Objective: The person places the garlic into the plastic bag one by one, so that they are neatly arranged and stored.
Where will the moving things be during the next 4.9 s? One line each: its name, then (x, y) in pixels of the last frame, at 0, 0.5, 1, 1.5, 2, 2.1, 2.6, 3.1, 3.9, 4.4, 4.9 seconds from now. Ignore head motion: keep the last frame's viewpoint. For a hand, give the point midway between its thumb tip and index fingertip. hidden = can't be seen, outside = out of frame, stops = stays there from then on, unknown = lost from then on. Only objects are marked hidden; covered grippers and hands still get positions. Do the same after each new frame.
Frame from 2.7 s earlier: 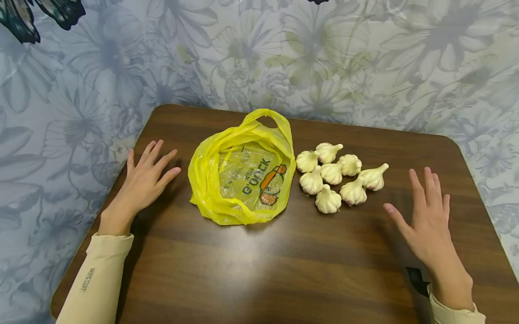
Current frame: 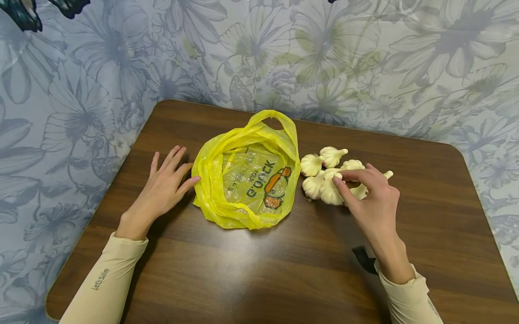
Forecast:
white garlic bulb: (331, 191) (318, 170) (295, 155) (277, 146) (266, 139) (265, 139) (265, 143) (264, 149) (264, 153) stops
right hand: (339, 178) (325, 156) (302, 137) (281, 128) (269, 121) (268, 121) (266, 126) (264, 132) (263, 137) (266, 134) (269, 126)

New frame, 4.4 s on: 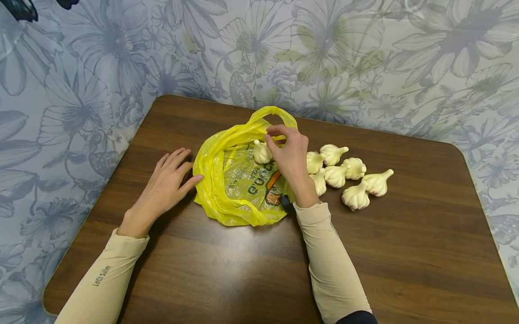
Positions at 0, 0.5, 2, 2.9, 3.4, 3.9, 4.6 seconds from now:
right hand: (266, 132) (269, 124) (372, 164) (395, 175) (393, 170) (390, 171) (397, 166)

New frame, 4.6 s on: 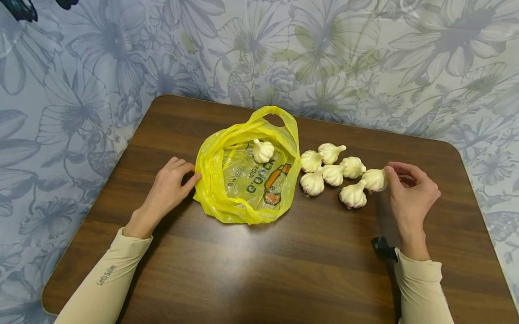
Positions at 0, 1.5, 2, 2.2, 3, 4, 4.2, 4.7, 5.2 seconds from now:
white garlic bulb: (375, 180) (323, 150) (289, 152) (285, 154) (282, 164) stops
right hand: (394, 164) (339, 131) (295, 134) (289, 138) (281, 148) (292, 140) (294, 142) (310, 151) (345, 164)

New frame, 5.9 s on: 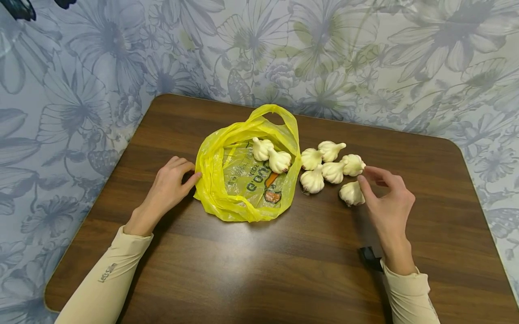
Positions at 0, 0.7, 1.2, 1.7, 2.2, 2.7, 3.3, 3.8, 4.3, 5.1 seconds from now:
white garlic bulb: (352, 193) (355, 194) (358, 187) (354, 174) (331, 165) (297, 158) (272, 151) (253, 142) (242, 146) (239, 155)
right hand: (365, 173) (365, 178) (370, 170) (366, 157) (341, 147) (303, 140) (273, 131) (252, 122) (241, 128) (235, 140)

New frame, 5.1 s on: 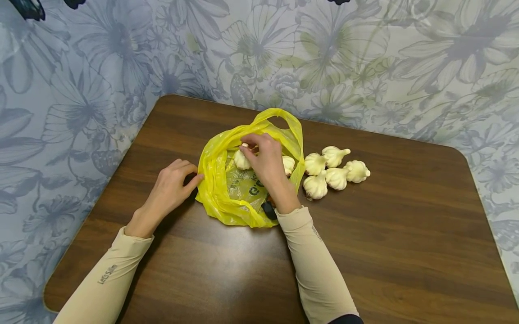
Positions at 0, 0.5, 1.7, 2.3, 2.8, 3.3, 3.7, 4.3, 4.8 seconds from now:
right hand: (239, 143) (247, 136) (281, 144) (307, 155) (326, 166) (321, 172) (321, 175) (327, 169) (330, 162)

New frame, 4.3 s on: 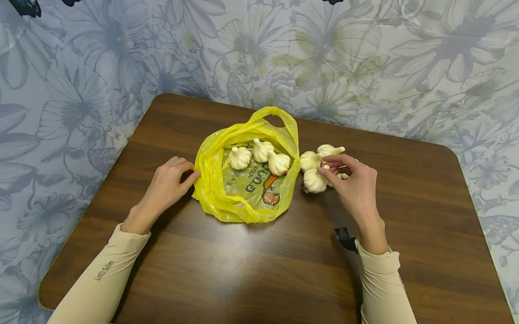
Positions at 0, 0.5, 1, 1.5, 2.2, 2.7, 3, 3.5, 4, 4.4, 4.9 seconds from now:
white garlic bulb: (315, 180) (316, 176) (292, 170) (259, 164) (240, 163) (229, 172) (227, 174) stops
right hand: (322, 165) (324, 158) (299, 152) (263, 146) (239, 146) (225, 156) (222, 159) (219, 165) (226, 155) (238, 149) (247, 147)

